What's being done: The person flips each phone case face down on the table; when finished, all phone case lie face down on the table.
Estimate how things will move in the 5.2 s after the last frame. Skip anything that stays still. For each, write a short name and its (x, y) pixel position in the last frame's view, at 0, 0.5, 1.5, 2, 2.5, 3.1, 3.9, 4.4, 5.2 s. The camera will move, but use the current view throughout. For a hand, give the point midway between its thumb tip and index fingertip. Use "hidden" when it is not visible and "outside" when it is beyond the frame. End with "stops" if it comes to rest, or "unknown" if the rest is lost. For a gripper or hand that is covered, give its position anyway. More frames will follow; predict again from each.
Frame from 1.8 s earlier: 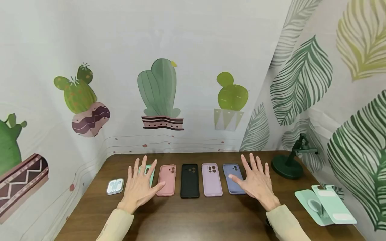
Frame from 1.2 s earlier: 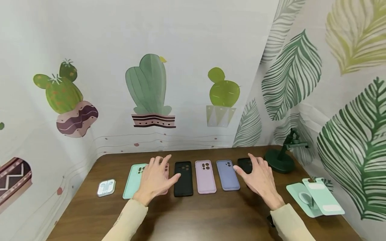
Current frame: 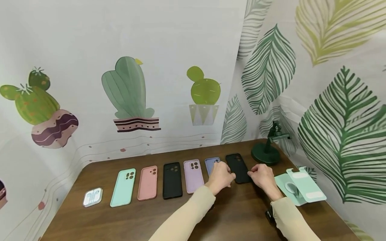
left hand: (234, 178) (237, 176) (237, 178) (242, 177) (248, 172) (246, 168) (241, 169) (239, 176) (237, 176)

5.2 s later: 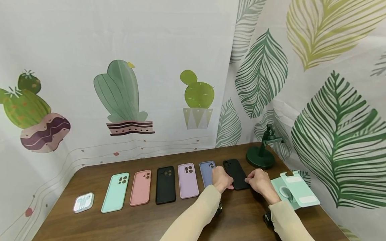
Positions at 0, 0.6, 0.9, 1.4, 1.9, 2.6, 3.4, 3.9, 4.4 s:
periwinkle blue phone case: (210, 176) (210, 176) (210, 176) (210, 176) (211, 176) (211, 176) (213, 175) (215, 174) (217, 173)
left hand: (231, 180) (224, 174) (212, 180) (207, 183) (205, 184) (205, 183) (214, 180) (219, 179) (221, 179)
right hand: (248, 181) (239, 176) (229, 179) (221, 183) (221, 186) (224, 186) (223, 182) (223, 180) (224, 179)

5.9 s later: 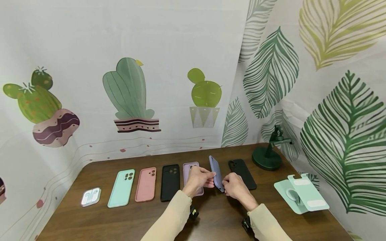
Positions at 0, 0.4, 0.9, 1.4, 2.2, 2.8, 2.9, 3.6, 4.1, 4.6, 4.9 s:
left hand: (217, 175) (216, 178) (214, 182) (212, 185) (213, 184) (208, 180) (205, 180) (187, 183) stops
right hand: (224, 184) (226, 184) (228, 183) (228, 183) (227, 184) (219, 180) (215, 182) (206, 184) (203, 189) (206, 190) (206, 189)

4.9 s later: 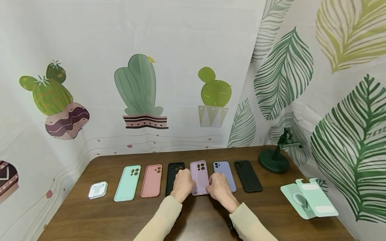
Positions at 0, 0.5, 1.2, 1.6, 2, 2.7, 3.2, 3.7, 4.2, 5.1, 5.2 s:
left hand: (193, 183) (200, 180) (204, 181) (206, 181) (206, 180) (199, 176) (195, 178) (194, 180) (194, 183) stops
right hand: (212, 189) (211, 186) (210, 182) (211, 182) (209, 179) (205, 189) (206, 189) (207, 189) (209, 189) stops

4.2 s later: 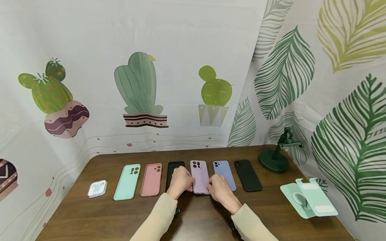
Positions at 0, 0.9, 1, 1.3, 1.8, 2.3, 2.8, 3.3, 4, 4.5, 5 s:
left hand: (194, 182) (192, 184) (193, 184) (193, 179) (175, 175) (168, 182) (166, 186) (164, 185) (172, 184) (174, 182) (175, 180)
right hand: (209, 188) (210, 189) (210, 189) (207, 185) (190, 183) (182, 187) (184, 189) (186, 190) (184, 184) (184, 181) (182, 179)

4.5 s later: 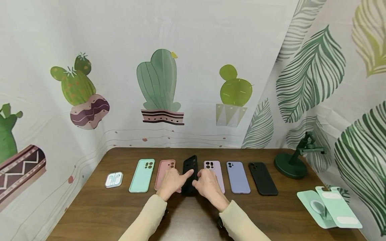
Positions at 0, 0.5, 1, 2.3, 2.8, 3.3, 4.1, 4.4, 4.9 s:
left hand: (189, 179) (190, 178) (193, 178) (183, 172) (180, 175) (181, 178) (183, 184) (183, 182) (176, 179)
right hand: (197, 179) (196, 177) (195, 177) (193, 188) (193, 187) (195, 187) (196, 188) (196, 188) (191, 181)

